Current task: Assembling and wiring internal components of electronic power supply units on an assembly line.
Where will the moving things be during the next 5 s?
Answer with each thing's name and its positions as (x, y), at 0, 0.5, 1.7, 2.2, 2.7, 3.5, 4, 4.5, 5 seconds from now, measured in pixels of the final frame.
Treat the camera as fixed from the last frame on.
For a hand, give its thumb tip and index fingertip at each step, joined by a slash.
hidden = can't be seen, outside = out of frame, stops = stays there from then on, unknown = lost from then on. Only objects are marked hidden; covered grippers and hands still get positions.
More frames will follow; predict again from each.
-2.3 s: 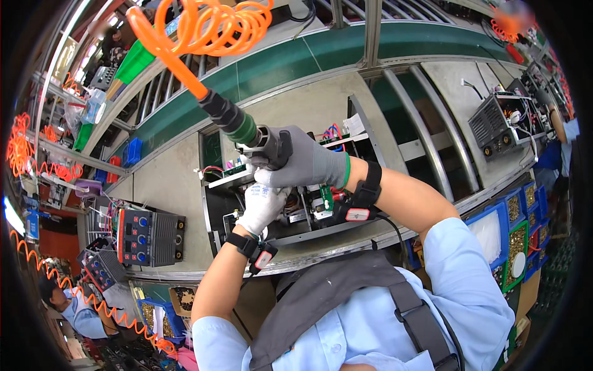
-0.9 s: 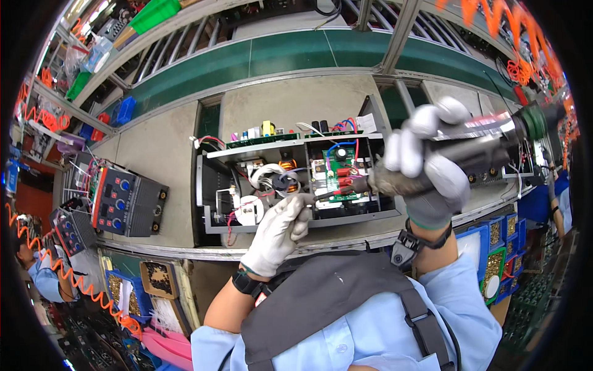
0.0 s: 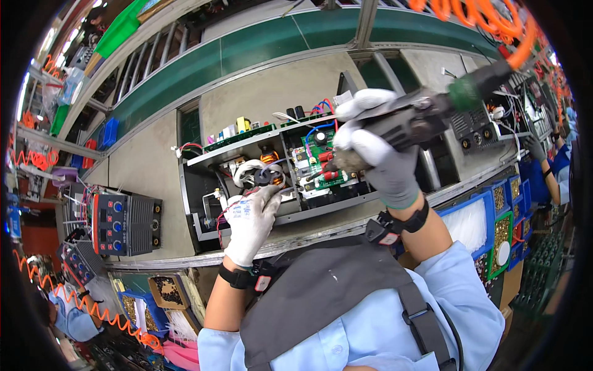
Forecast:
pneumatic screwdriver with orange coiled hose: (403, 125) (309, 136) (298, 149) (412, 239) (388, 227) (410, 246) hidden hidden hidden
twisted red fan wire: (221, 219) (221, 219) (221, 219) (221, 219) (221, 219) (221, 219) (221, 219) (239, 201) (257, 183)
left hand: (276, 198)/(273, 189) (277, 195)/(273, 193) (253, 186)/(255, 176) (278, 255)/(291, 256) (378, 274)/(376, 269) (331, 204)/(325, 182) (250, 174)/(230, 130) (253, 206)/(249, 180) (247, 180)/(246, 179)
right hand: (359, 139)/(361, 97) (281, 174)/(268, 141) (265, 183)/(251, 152) (412, 230)/(411, 216) (377, 233)/(388, 214) (381, 267)/(376, 251) (264, 161)/(255, 124) (287, 156)/(274, 134) (265, 169)/(261, 167)

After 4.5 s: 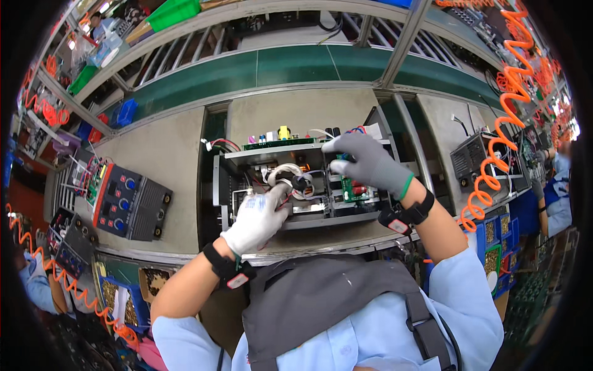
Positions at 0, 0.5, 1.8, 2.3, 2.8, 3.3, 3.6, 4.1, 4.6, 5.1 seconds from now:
twisted red fan wire: (281, 201) (303, 186) (317, 158) (321, 157) (321, 164) (323, 161) (321, 162) stops
left hand: (288, 209)/(287, 185) (285, 185)/(282, 185) (296, 163)/(299, 143) (301, 157)/(300, 144) (301, 159)/(304, 145) (305, 158)/(306, 143) (304, 159)/(306, 144) (302, 158)/(305, 144) stops
right hand: (331, 168)/(323, 147) (312, 175)/(306, 174) (334, 167)/(340, 170) (334, 167)/(338, 168) (333, 173)/(338, 175) (339, 176)/(341, 178) (335, 175)/(338, 176) (336, 174)/(338, 176) (334, 175)/(338, 178) (331, 181)/(334, 180)

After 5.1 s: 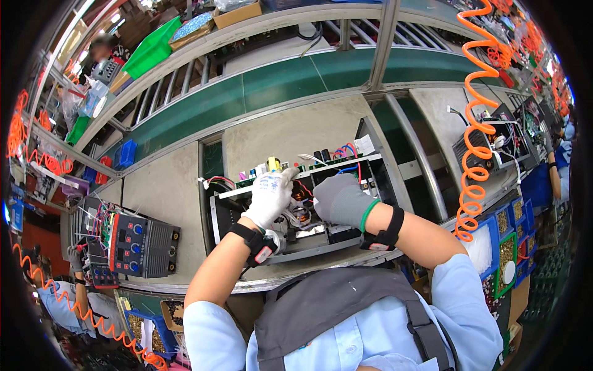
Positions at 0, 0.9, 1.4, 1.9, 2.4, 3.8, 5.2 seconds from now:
twisted red fan wire: (305, 189) (300, 189) (248, 161) (286, 177) stops
left hand: (287, 183)/(292, 173) (294, 176)/(293, 171) (178, 122)/(173, 120) (354, 220)/(357, 189) (353, 222)/(361, 208) (330, 175)/(325, 169) (325, 171)/(324, 162)
right hand: (321, 204)/(325, 202) (308, 201)/(319, 199) (404, 183)/(399, 169) (380, 217)/(378, 212) (372, 192)/(353, 157) (349, 178)/(354, 177) (345, 195)/(337, 176)

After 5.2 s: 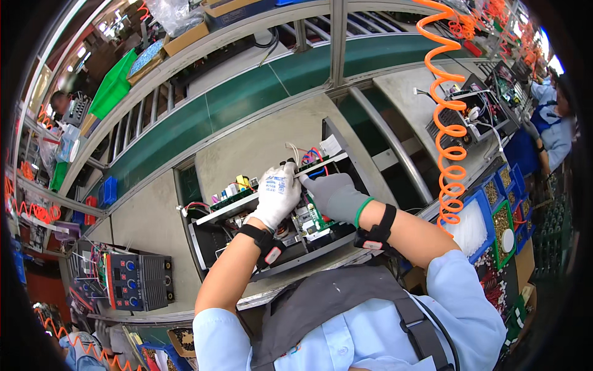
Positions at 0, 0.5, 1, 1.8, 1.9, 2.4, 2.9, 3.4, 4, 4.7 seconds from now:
thin red wire with white connector: (299, 174) (297, 168) (293, 157) (274, 149) (269, 147) (258, 143) stops
white cable ties: hidden hidden hidden hidden hidden hidden (493, 221) (284, 263) (295, 215) (277, 211)
left hand: (296, 179)/(293, 170) (295, 170)/(292, 167) (272, 169)/(272, 165) (232, 128)/(237, 112) (294, 240)/(295, 207) (302, 258)/(293, 248) (304, 261)/(298, 239) (293, 279)/(307, 274) (271, 223)/(263, 204) (267, 223)/(266, 207)
right hand: (320, 199)/(309, 182) (313, 196)/(308, 186) (318, 200)/(307, 180) (308, 214)/(302, 194) (392, 201)/(383, 182) (465, 212)/(467, 209) (509, 216)/(508, 212) (295, 264)/(289, 258) (313, 201)/(304, 200) (288, 212)/(284, 206)

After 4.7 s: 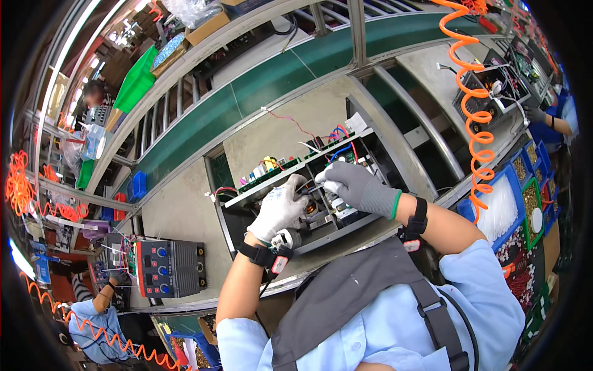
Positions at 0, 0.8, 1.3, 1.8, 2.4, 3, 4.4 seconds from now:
white cable ties: (313, 185) (311, 186) (304, 189) (308, 193) (307, 192) (304, 193) (293, 191)
left hand: (303, 199)/(301, 183) (298, 194)/(306, 175) (295, 196)/(300, 181) (304, 195)/(306, 193) (300, 194)/(299, 199) (298, 196)/(298, 201) (299, 191)/(297, 189)
right hand: (325, 185)/(320, 179) (328, 186)/(324, 185) (320, 189)/(319, 186) (320, 192)/(317, 187) (319, 192)/(317, 185) (315, 193)/(314, 187) (291, 187)/(293, 190)

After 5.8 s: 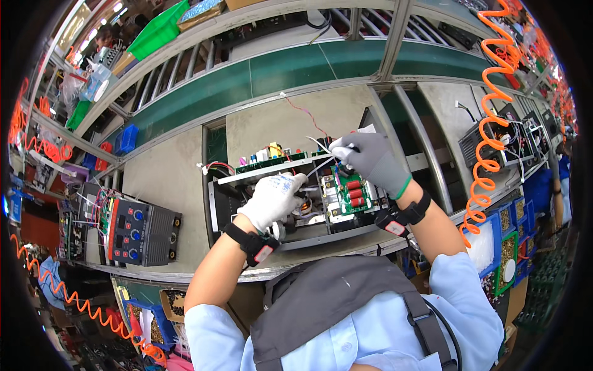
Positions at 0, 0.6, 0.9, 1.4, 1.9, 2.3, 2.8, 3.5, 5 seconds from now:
white cable ties: (320, 167) (311, 181) (306, 182) (302, 186) (305, 191) (309, 191) (308, 192) (302, 193) hidden
left hand: (299, 202)/(302, 181) (308, 205)/(299, 183) (308, 206)/(300, 182) (294, 207)/(290, 193) (300, 207)/(301, 198) (304, 200)/(305, 201) (302, 202)/(304, 202) (297, 200)/(294, 194) (334, 254)/(320, 228)
right hand: (338, 150)/(336, 148) (320, 161)/(320, 159) (304, 172)/(307, 168) (305, 178)/(305, 176) (308, 192)/(309, 186) (318, 187)/(313, 186) (318, 190)/(311, 187) (310, 206)/(306, 197) (473, 336)/(469, 340)

